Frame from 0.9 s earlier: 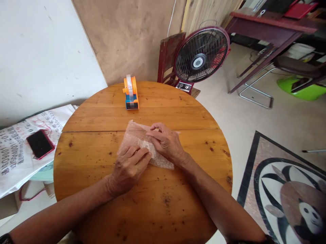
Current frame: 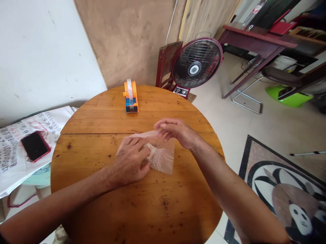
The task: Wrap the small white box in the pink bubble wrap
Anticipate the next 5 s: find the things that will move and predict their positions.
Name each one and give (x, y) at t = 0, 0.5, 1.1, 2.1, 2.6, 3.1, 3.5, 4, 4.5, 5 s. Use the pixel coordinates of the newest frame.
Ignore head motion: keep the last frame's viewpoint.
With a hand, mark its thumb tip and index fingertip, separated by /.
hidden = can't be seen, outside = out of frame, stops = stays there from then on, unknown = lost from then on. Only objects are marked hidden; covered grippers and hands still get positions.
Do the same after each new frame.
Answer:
pink bubble wrap sheet: (150, 150) (151, 149) (152, 150) (151, 143) (150, 145) (150, 145) (151, 142) (150, 143) (148, 144) (146, 145)
left hand: (146, 159)/(148, 157) (147, 158)/(149, 156) (145, 157)/(149, 155) (146, 157)/(148, 154) (147, 158)/(147, 155) (147, 157)/(147, 154) (144, 156)/(148, 155) (148, 159)/(153, 148) (149, 163)/(149, 148) (144, 162)/(148, 150)
right hand: (159, 126)/(157, 129) (165, 120)/(159, 117) (196, 128)/(188, 122) (165, 157)/(161, 153) (164, 141)/(154, 141) (162, 129)/(160, 122) (164, 129)/(165, 121) (164, 125)/(170, 122) (156, 157)/(153, 143) (155, 150)/(157, 151)

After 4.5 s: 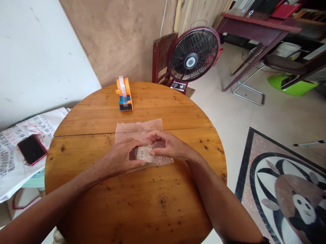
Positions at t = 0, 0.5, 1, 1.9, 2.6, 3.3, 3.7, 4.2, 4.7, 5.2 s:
left hand: (144, 161)/(144, 146) (139, 160)/(143, 148) (139, 151)/(142, 151) (139, 149)/(137, 149) unknown
right hand: (150, 155)/(147, 141) (148, 147)/(151, 148) (146, 147)/(148, 148) (149, 144)/(148, 143) (141, 162)/(140, 156) (140, 163)/(136, 155) (140, 163)/(136, 154) (141, 160)/(138, 157) (142, 161)/(135, 143) (141, 162)/(134, 133)

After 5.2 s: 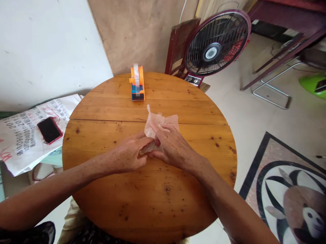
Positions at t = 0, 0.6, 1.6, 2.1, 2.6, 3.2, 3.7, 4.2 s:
pink bubble wrap sheet: (160, 131) (159, 133) (162, 135) (162, 137) (161, 139) (161, 141) (161, 140) (163, 138)
left hand: (145, 153)/(153, 150) (150, 147)/(154, 147) (148, 147)/(153, 151) (147, 147)/(154, 148) (146, 147)/(155, 147) stops
right hand: (151, 152)/(147, 122) (153, 156)/(150, 126) (162, 110)/(156, 103) (162, 119)/(160, 115) (155, 122)/(153, 119) (154, 118)/(149, 118) (156, 113)/(154, 118) (160, 105)/(156, 107)

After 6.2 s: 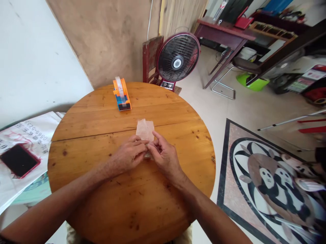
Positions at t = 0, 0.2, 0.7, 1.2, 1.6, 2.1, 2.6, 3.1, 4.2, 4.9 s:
right hand: (150, 145)/(150, 132) (149, 147)/(148, 135) (149, 148)/(149, 136) (158, 151)/(152, 129) (151, 130)/(144, 132) (150, 127)/(143, 129) (146, 123)/(146, 127) (149, 115)/(145, 114) (147, 118)/(148, 120) (141, 117)/(139, 120)

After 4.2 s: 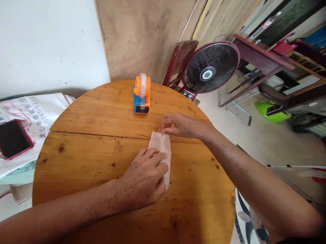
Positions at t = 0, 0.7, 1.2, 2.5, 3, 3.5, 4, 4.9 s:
pink bubble wrap sheet: (160, 156) (161, 155) (162, 156) (165, 157) (166, 159) (168, 162) stops
left hand: (159, 176)/(162, 176) (160, 175)/(162, 177) (159, 174)/(161, 177) (157, 175)/(160, 180) (158, 177)/(161, 182) stops
right hand: (164, 130)/(165, 133) (159, 128)/(155, 130) (165, 125)/(162, 123) (172, 125)/(170, 122) (174, 129)/(169, 122) (184, 139)/(180, 137) (192, 133)/(185, 128) (188, 132)/(185, 132)

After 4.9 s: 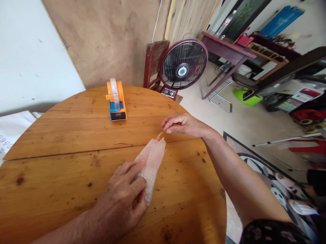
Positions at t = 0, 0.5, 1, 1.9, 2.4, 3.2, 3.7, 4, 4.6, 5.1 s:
pink bubble wrap sheet: (150, 167) (150, 168) (149, 166) (148, 167) (147, 166) (145, 164) (143, 165) (141, 165) (139, 173) (137, 186)
left hand: (140, 187)/(143, 193) (138, 191)/(143, 195) (138, 190)/(142, 195) (140, 188)/(143, 193) (141, 188)/(145, 191) (141, 191)/(146, 193) (140, 190)/(143, 193) (140, 188)/(141, 194) (137, 184)/(138, 183) (135, 180)/(129, 161)
right hand: (166, 131)/(164, 132) (161, 126)/(166, 125) (170, 116)/(170, 122) (148, 141)/(149, 142) (161, 154)/(161, 160) (145, 159)/(146, 151) (142, 151)/(147, 154) (142, 150)/(146, 154) (138, 171)/(143, 173) (144, 202)/(136, 187)

